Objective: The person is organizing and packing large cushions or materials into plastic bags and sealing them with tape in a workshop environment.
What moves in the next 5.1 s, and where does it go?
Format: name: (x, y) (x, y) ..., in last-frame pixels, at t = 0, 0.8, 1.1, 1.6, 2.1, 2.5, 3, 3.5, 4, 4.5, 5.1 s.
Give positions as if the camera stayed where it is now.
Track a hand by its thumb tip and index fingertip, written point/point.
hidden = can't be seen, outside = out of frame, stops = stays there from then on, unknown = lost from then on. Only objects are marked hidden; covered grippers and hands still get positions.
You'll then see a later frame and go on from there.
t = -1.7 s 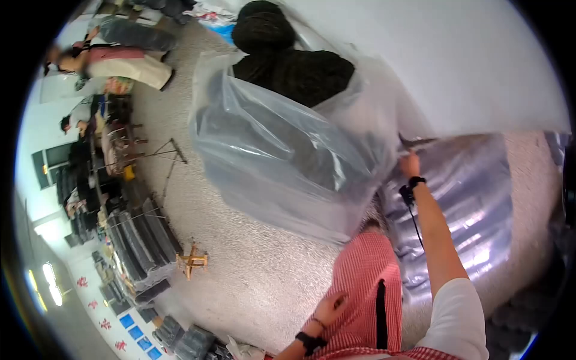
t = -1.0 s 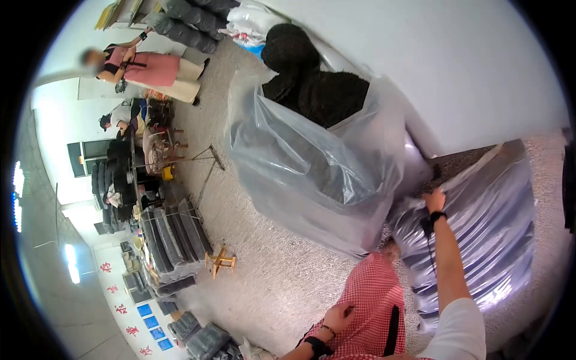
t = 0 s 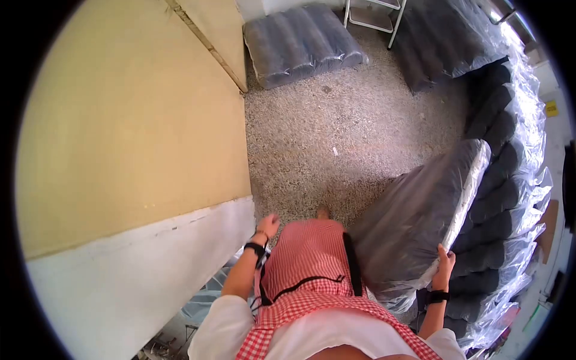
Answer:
plastic-wrapped pack of dark rolls: (423, 225) (392, 136) (380, 125) (375, 110) (392, 99) (416, 119) (423, 130) (435, 141) (380, 125) (449, 206) outside
plastic-wrapped pack of dark rolls: (301, 43) (301, 43) (301, 43) (293, 43) (305, 13) (343, 24) (363, 17) (363, 72) (376, 98) (449, 176) (444, 303)
left hand: (279, 218)/(277, 215) (254, 65)/(254, 66) (256, 66)/(253, 66) (260, 67)/(260, 69) (301, 32)/(301, 31) (371, 42)/(370, 41) (363, 29)/(369, 25) (359, 36)/(359, 35) (379, 57)/(380, 57) (475, 134)/(471, 124) (462, 326)/(466, 317)
right hand: (443, 243)/(444, 247) (353, 156)/(358, 169) (340, 130)/(345, 140) (335, 110)/(341, 121) (348, 116)/(357, 127) (360, 144)/(368, 156) (374, 178)/(365, 192) (376, 154)/(363, 164) (356, 136)/(343, 144) (368, 161)/(350, 159) outside/(338, 358)

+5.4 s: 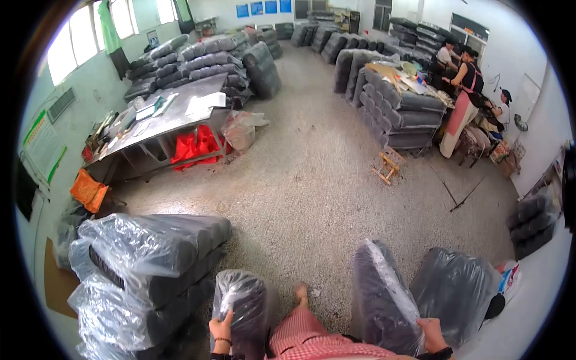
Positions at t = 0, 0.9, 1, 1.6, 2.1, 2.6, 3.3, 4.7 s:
plastic-wrapped pack of dark rolls: (385, 297) (350, 108) (345, 99) (324, 68) (317, 57) (316, 53) (315, 47) (303, 39)
plastic-wrapped pack of dark rolls: (243, 310) (279, 115) (279, 108) (283, 76) (287, 63) (290, 57) (293, 52) (291, 42)
left hand: (230, 310)/(228, 316) (270, 111)/(266, 116) (271, 104)/(268, 108) (277, 74)/(275, 75) (283, 62)/(282, 63) (286, 56)/(286, 57) (288, 50)/(288, 51) (288, 42)/(289, 42)
right hand: (418, 317)/(418, 320) (369, 113)/(370, 115) (361, 103)/(362, 104) (333, 65)/(334, 66) (324, 52)/(325, 53) (323, 50)/(325, 51) (319, 44)/(320, 45) (307, 37)/(307, 37)

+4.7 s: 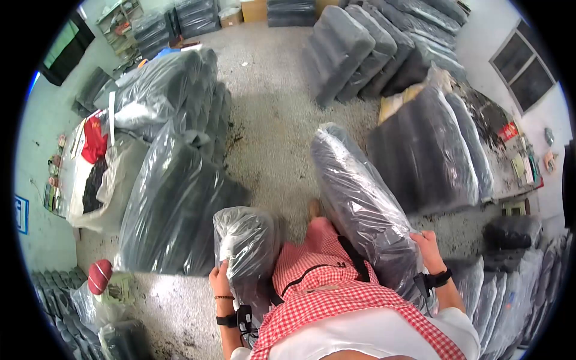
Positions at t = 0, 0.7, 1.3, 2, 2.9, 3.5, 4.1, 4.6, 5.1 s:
plastic-wrapped pack of dark rolls: (364, 207) (306, 60) (289, 28) (278, 10) (307, 3) (314, 18) stops
plastic-wrapped pack of dark rolls: (247, 254) (245, 73) (238, 39) (240, 15) outside outside (280, 1) (285, 4) (303, 10)
left hand: (224, 259)/(227, 269) (227, 74)/(228, 79) (220, 39)/(221, 42) (227, 11)/(228, 15) outside outside (277, 3)/(276, 4) (278, 8)/(281, 9) (289, 11)/(290, 11)
right hand: (412, 234)/(415, 241) (325, 36)/(325, 37) (298, 7)/(299, 9) outside outside outside (276, 4)/(280, 5) (275, 11)/(275, 13) (281, 16)/(284, 16)

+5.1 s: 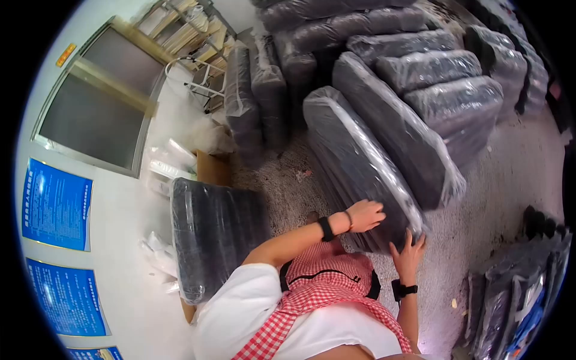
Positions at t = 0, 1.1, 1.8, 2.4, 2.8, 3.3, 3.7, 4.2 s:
plastic-wrapped dark pack with flat sealed edge: (241, 108) (228, 88) (208, 97) (203, 99) (203, 88) (209, 56) (221, 36) (236, 19)
plastic-wrapped pack of dark rolls: (270, 94) (270, 94) (256, 69) (271, 77) (274, 78) (266, 64) (259, 43) (269, 20)
left hand: (376, 221)/(378, 215) (205, 154)/(205, 154) (199, 105)/(192, 103) (183, 107)/(182, 110) (185, 93)/(183, 98) (195, 54)/(194, 57) (208, 36)/(206, 39) (221, 18)/(220, 21)
right hand: (396, 245)/(413, 229) (229, 100)/(232, 101) (253, 54)/(258, 51) (267, 53)/(270, 50) (272, 53)/(274, 54) (261, 47)/(263, 48) (251, 31)/(252, 33) (261, 12)/(262, 14)

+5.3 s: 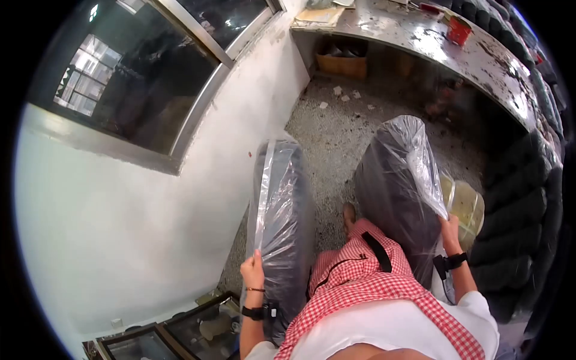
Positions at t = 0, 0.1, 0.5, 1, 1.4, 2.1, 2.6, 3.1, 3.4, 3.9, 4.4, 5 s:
plastic-wrapped dark pack with flat sealed edge: (281, 229) (271, 198) (259, 102) (248, 93) (239, 97) (239, 97) (239, 97) (239, 97) hidden hidden hidden hidden
plastic-wrapped pack of dark rolls: (400, 193) (392, 172) (362, 124) (294, 90) (288, 94) (290, 109) (295, 128) (294, 140) (313, 149) hidden hidden hidden
left hand: (257, 248)/(256, 263) (245, 213)/(242, 229) (228, 97)/(223, 110) (229, 94)/(226, 98) (264, 138)/(261, 117) (254, 144)/(259, 137) (254, 143)/(254, 137) (240, 159)/(241, 152) (269, 177)/(269, 169) (417, 322)/(419, 317) outside/(476, 359) (508, 350)/(509, 347)
right hand: (441, 211)/(440, 217) (431, 189)/(431, 195) (379, 102)/(377, 106) (291, 77)/(293, 82) (312, 165)/(318, 166) (310, 266)/(314, 266) (275, 273)/(278, 275) (266, 280)/(265, 281) (295, 305)/(295, 305) outside outside outside

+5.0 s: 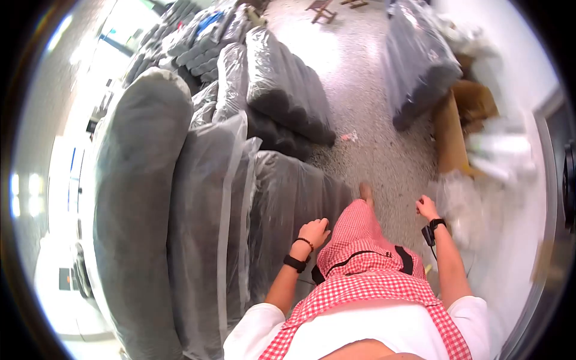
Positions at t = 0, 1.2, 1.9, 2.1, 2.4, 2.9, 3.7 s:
plastic-wrapped pack of dark rolls: (241, 99) (241, 99) (245, 102) (249, 103) (248, 104) (261, 75) (276, 76)
plastic-wrapped pack of dark rolls: (288, 85) (277, 76) (305, 55) (306, 47) (312, 40) (341, 45) (353, 45)
left hand: (329, 230)/(326, 222) (263, 50)/(258, 57) (281, 21)/(286, 24) (286, 12)/(293, 12) (295, 1)/outside outside outside
right hand: (418, 200)/(419, 202) (289, 14)/(290, 14) (221, 58)/(215, 60) (223, 60)/(218, 62) (224, 59)/(221, 62) (246, 32)/(241, 35) (258, 28)/(257, 32)

